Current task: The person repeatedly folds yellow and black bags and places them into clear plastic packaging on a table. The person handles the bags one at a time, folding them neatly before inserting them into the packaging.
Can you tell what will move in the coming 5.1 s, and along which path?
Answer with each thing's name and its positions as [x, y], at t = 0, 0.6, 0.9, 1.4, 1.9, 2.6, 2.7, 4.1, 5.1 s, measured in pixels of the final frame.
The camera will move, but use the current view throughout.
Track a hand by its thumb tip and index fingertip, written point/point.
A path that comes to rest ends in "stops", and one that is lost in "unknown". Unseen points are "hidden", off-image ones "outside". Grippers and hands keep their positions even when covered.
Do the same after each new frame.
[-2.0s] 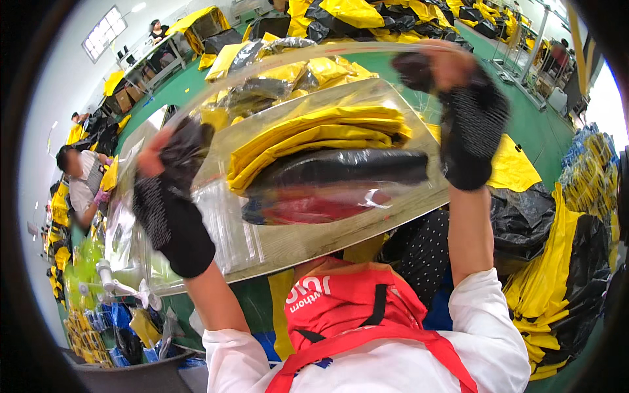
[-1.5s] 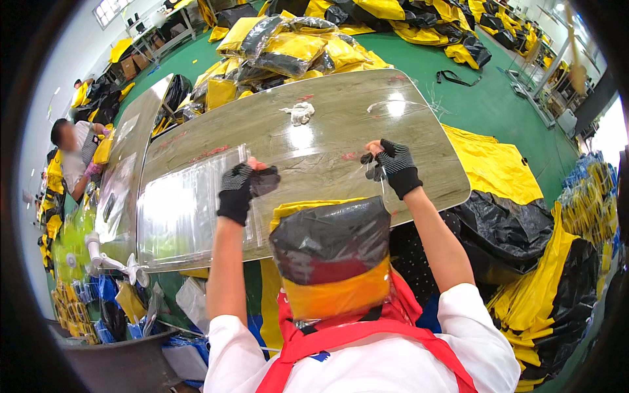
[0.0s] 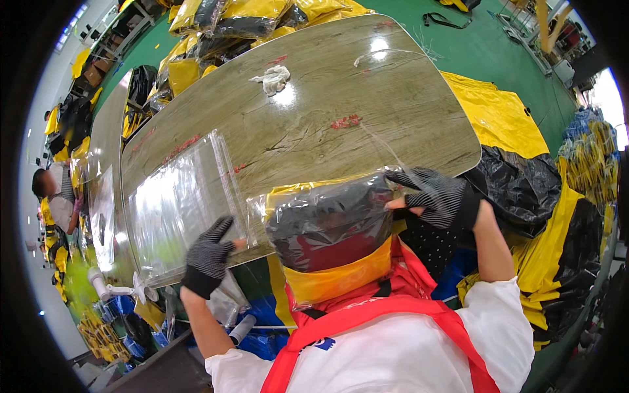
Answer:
folded yellow and black bag in clear packaging: [330, 236] [328, 215] outside hidden hidden hidden hidden hidden hidden
yellow and black bag with straps: [503, 152] [503, 152] [501, 142] [434, 151] [415, 180] [322, 119] [329, 126] [332, 185] [349, 180]
thin translucent peel-off adhesive strip: [388, 149] hidden hidden hidden hidden hidden hidden [327, 42] [327, 42]
left hand: [224, 249]/[240, 238] [273, 182]/[272, 166] [219, 57]/[224, 55] [276, 9]/[337, 45] [259, 106]/[263, 96] [159, 162]/[157, 161] [163, 165]/[160, 166] [161, 188]/[151, 172] [269, 236]/[266, 203]
right hand: [407, 201]/[392, 188] [468, 155]/[468, 149] [466, 127]/[466, 125] [369, 300]/[350, 295] [372, 250]/[371, 226] [474, 103]/[477, 106] [476, 102]/[478, 104] [414, 211]/[403, 200] [392, 234]/[381, 217]

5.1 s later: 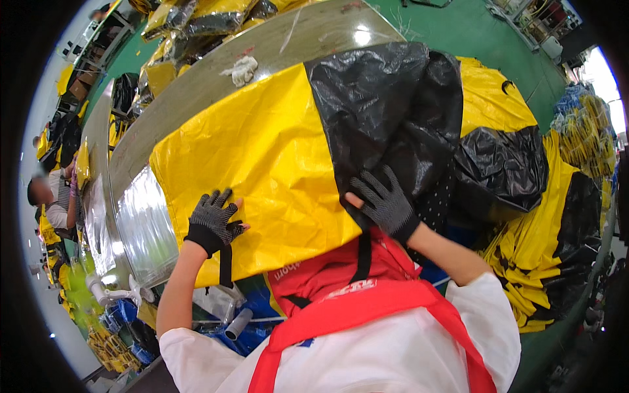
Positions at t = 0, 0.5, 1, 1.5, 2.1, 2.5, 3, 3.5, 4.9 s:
yellow and black bag with straps: [314, 162] [314, 157] [296, 175] [313, 154] [326, 149] [324, 146] [272, 172] [264, 175] [327, 161]
left hand: [246, 226]/[240, 195] [361, 182]/[373, 164] [192, 271]/[187, 258] [198, 200]/[175, 184] [321, 152]/[310, 120] [390, 127]/[376, 97] [252, 163]/[249, 137] [167, 204]/[182, 200] [358, 138]/[369, 108]
right hand: [367, 214]/[352, 197] [351, 127]/[360, 124] [356, 115]/[371, 114] [354, 114]/[367, 110] [408, 114]/[422, 113] [464, 125]/[459, 120] [317, 190]/[298, 153] [263, 168]/[259, 143] [364, 203]/[357, 196]

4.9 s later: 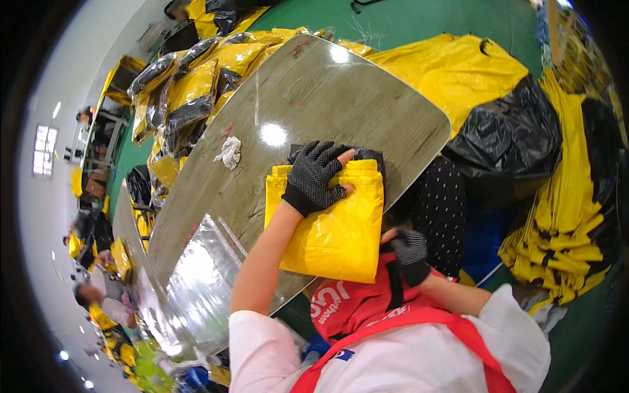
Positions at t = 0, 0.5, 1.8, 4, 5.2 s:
yellow and black bag with straps: [329, 216] [345, 270] [336, 206] [327, 289] [328, 291]
clear plastic packaging sleeve: [206, 280] [206, 280] [213, 284] [259, 231] [274, 240]
left hand: [352, 184]/[352, 151] [327, 205]/[331, 180] [272, 268]/[258, 254] [283, 300]/[286, 291] [283, 309]/[285, 296]
right hand: [380, 239]/[372, 234] [378, 209]/[372, 201] [379, 181]/[368, 162] [336, 249]/[335, 237] [368, 257]/[369, 250]

